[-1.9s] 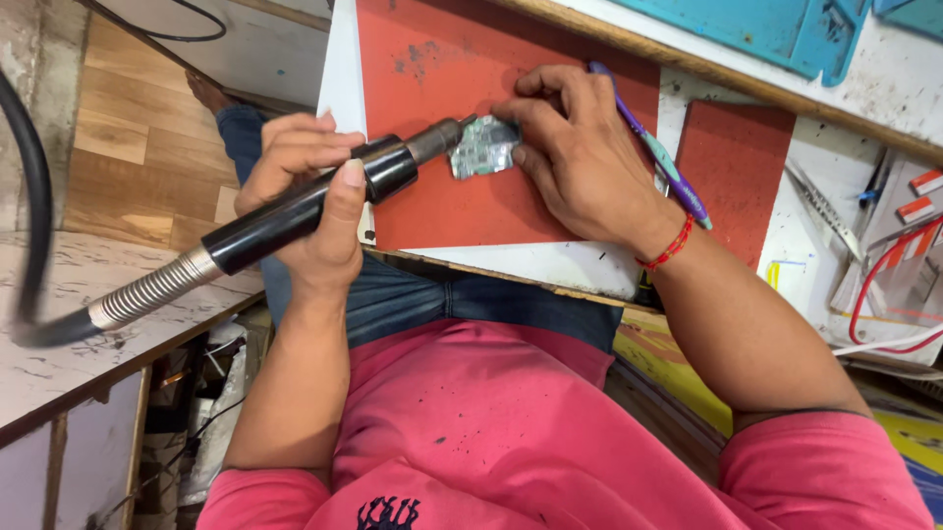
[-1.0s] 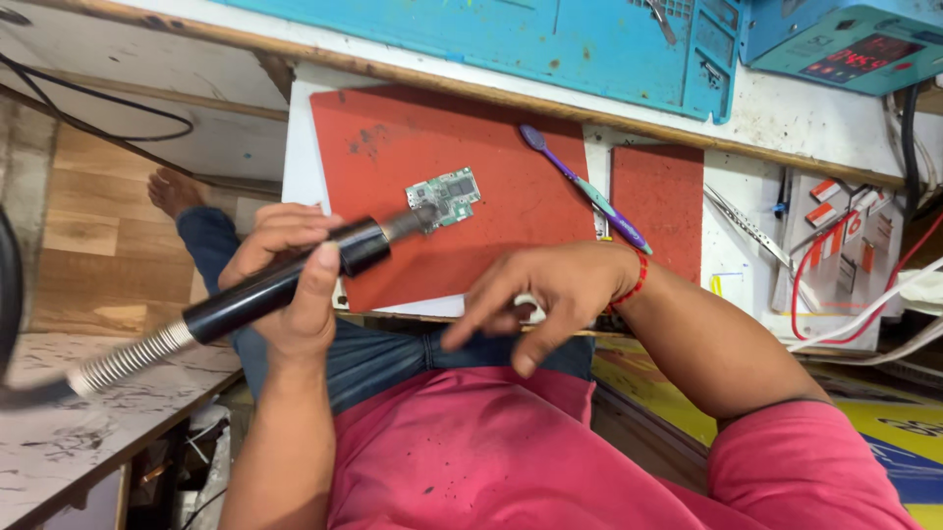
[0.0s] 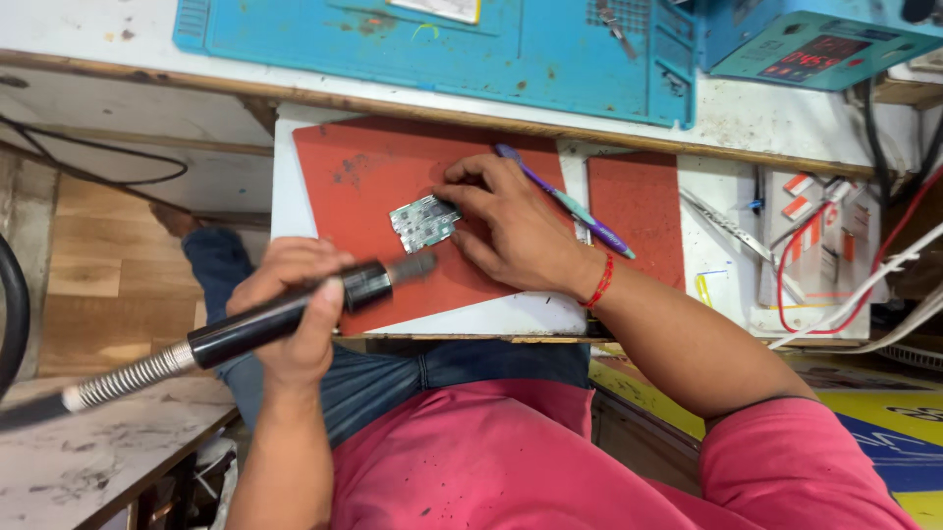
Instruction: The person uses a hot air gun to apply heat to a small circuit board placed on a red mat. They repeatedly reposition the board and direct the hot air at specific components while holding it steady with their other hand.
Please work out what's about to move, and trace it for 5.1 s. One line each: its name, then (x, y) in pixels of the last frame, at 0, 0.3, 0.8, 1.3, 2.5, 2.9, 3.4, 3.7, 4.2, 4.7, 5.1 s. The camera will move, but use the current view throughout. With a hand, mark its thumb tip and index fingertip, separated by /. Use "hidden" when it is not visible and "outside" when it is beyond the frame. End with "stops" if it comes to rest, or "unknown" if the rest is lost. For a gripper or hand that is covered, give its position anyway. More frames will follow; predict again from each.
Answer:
black hot air gun: (280, 317) (285, 318) (281, 310) (276, 308) (280, 316) (303, 325) (306, 327) (280, 319) (295, 311) (286, 332) (268, 320)
left hand: (340, 278)/(336, 257) (343, 282)/(332, 264) (345, 276)/(324, 257) (340, 273)/(320, 254) (337, 274)/(320, 252) (346, 279)/(325, 262) (354, 281)/(329, 259) (342, 284)/(319, 268) (363, 279)/(329, 259) (329, 280)/(309, 266) (315, 276)/(301, 261)

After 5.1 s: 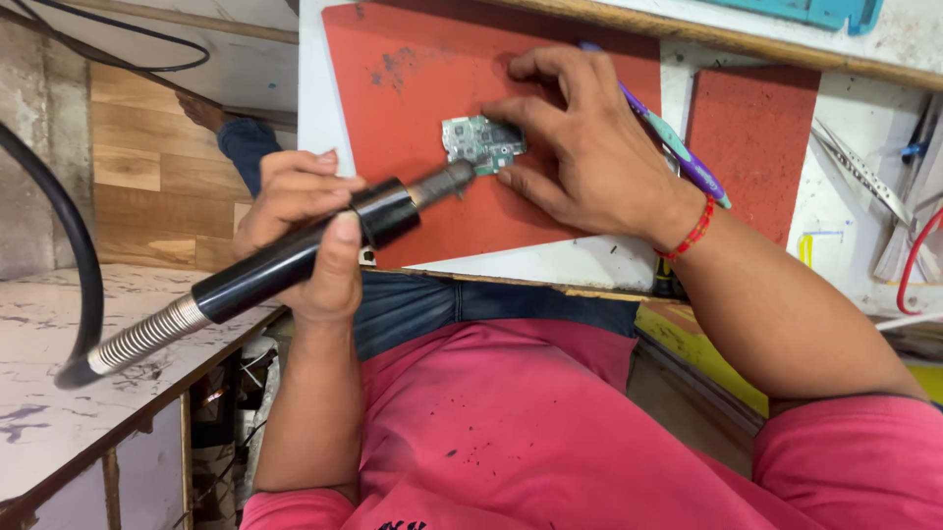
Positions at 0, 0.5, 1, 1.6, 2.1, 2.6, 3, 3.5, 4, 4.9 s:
black hot air gun: (299, 255) (316, 264) (288, 267) (287, 274) (268, 254) (282, 249) (306, 243) (293, 243) (301, 252) (288, 249)
small green circuit board: (483, 143) (487, 149) (485, 145) (481, 147) (476, 148) (477, 148) (473, 155) (470, 162) (470, 158) (471, 150)
left hand: (351, 209)/(336, 189) (367, 221)/(349, 198) (353, 228)/(331, 206) (353, 232)/(329, 202) (334, 227)/(312, 201) (348, 218)/(322, 193) (376, 211)/(350, 189) (362, 210)/(336, 184) (366, 218)/(344, 196) (359, 207)/(338, 188)
right hand: (507, 177)/(492, 109) (528, 172)/(499, 113) (525, 165)/(511, 100) (529, 152)/(506, 99) (522, 159)/(505, 107) (518, 153)/(508, 106) (517, 158)/(505, 111) (516, 161)/(503, 120) (513, 165)/(493, 117) (513, 160)/(494, 112)

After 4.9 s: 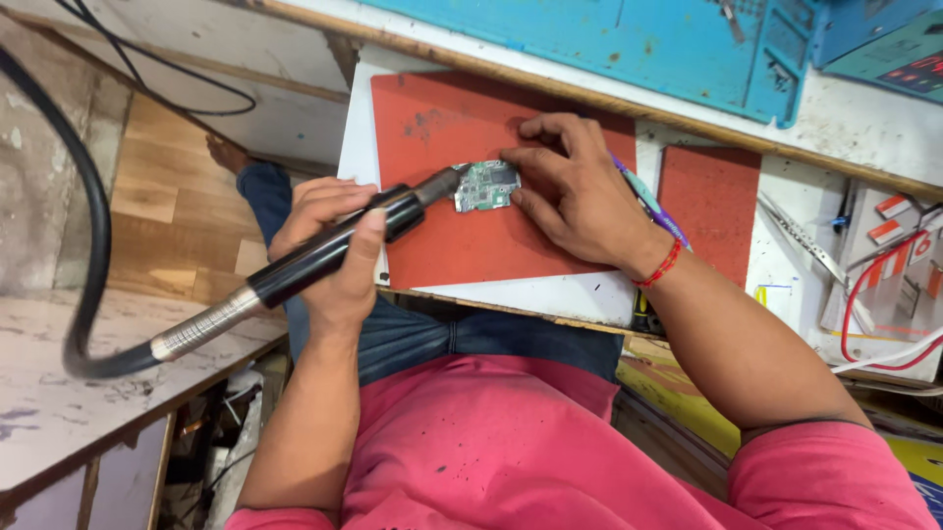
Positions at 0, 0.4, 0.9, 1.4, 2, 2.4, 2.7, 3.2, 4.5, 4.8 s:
black hot air gun: (330, 250) (358, 267) (357, 279) (341, 273) (344, 258) (336, 259) (341, 273) (331, 269) (338, 256) (366, 266)
left hand: (393, 221)/(376, 204) (407, 235)/(393, 216) (415, 254)/(399, 231) (392, 244)/(371, 220) (405, 236)/(382, 215) (394, 235)/(371, 214) (392, 239)/(374, 219) (383, 233)/(368, 218) (390, 227)/(369, 214) (418, 241)/(390, 221)

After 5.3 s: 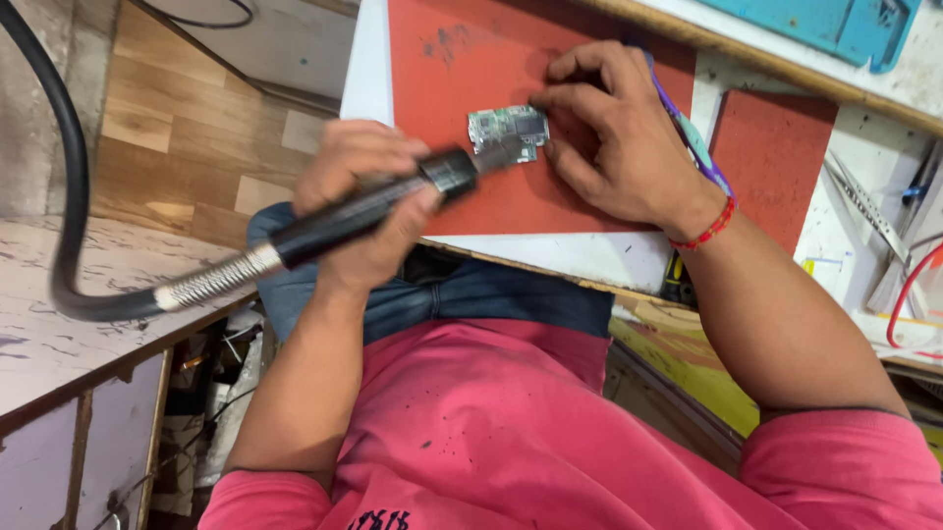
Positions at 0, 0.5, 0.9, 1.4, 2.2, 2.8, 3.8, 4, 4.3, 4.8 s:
black hot air gun: (368, 211) (373, 202) (375, 224) (381, 224) (354, 219) (345, 211) (361, 213) (368, 212) (356, 213) (348, 201)
small green circuit board: (508, 132) (509, 134) (506, 136) (518, 144) (522, 139) (527, 135) (517, 114) (508, 129) (507, 141) (512, 135)
left hand: (437, 187)/(403, 164) (443, 182)/(415, 159) (441, 196)/(421, 172) (436, 203)/(418, 187) (402, 181)/(386, 171) (405, 191)/(382, 172) (419, 183)/(389, 164) (430, 187)/(400, 168) (413, 174)/(386, 158) (418, 179)/(391, 161)
right hand: (558, 150)/(542, 105) (554, 143)/(545, 96) (549, 145)/(539, 97) (562, 164)/(545, 112) (544, 181)/(533, 111) (554, 166)/(541, 105) (558, 132)/(554, 79) (552, 141)/(548, 94) (551, 142)/(543, 100) (552, 145)/(547, 102)

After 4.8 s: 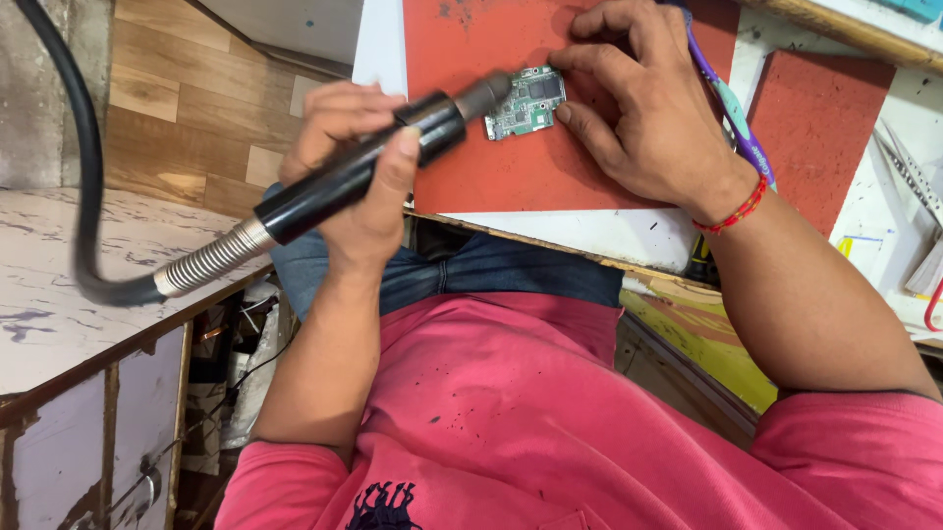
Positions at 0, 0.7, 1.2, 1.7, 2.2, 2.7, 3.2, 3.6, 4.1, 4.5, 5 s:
black hot air gun: (354, 174) (363, 191) (369, 195) (362, 197) (344, 177) (349, 168) (347, 169) (351, 185) (348, 185) (364, 205) (366, 189)
small green circuit board: (525, 102) (519, 95) (516, 99) (523, 92) (527, 92) (536, 75) (538, 80) (538, 81) (535, 80) (534, 91) (535, 81)
left hand: (426, 150)/(398, 130) (434, 171)/(407, 155) (432, 156)/(398, 140) (419, 156)/(387, 139) (412, 147)/(385, 122) (414, 144)/(385, 123) (407, 131)/(376, 115) (408, 141)/(380, 124) (411, 139)/(380, 130) (414, 158)/(392, 144) (424, 159)/(396, 146)
right hand: (567, 112)/(563, 65) (568, 113)/(564, 65) (567, 117)/(562, 68) (570, 105)/(566, 52) (579, 98)/(563, 49) (573, 114)/(563, 41) (576, 116)/(563, 43) (575, 114)/(568, 41) (574, 111)/(566, 42) stops

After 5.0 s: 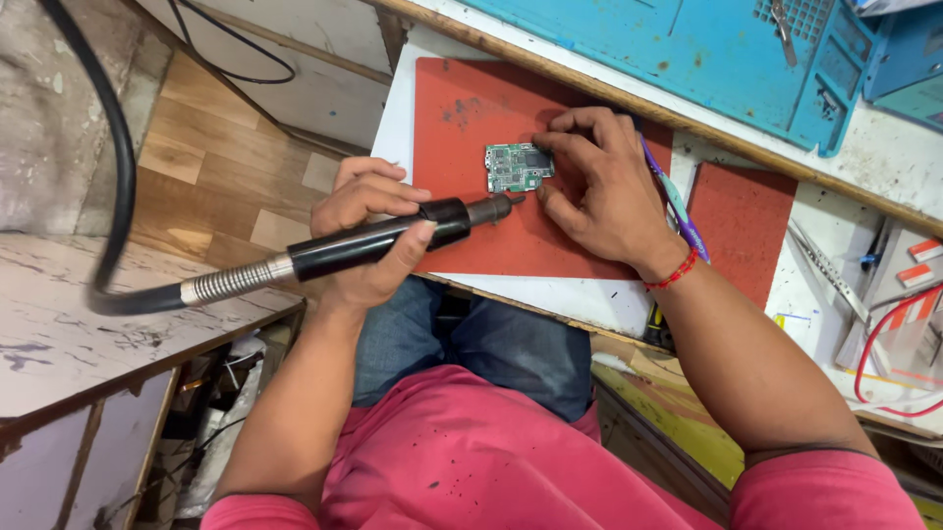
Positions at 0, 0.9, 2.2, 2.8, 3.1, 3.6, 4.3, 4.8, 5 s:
black hot air gun: (374, 241) (349, 220) (353, 219) (378, 248) (357, 226) (362, 219) (373, 220) (355, 227) (347, 221)
left hand: (425, 221)/(403, 209) (405, 194)/(382, 181) (426, 207)/(395, 186) (430, 216)/(402, 197) (416, 208)/(394, 194) (432, 202)/(404, 184) (436, 207)/(408, 187) (418, 206)/(393, 192) (409, 206)/(387, 192)

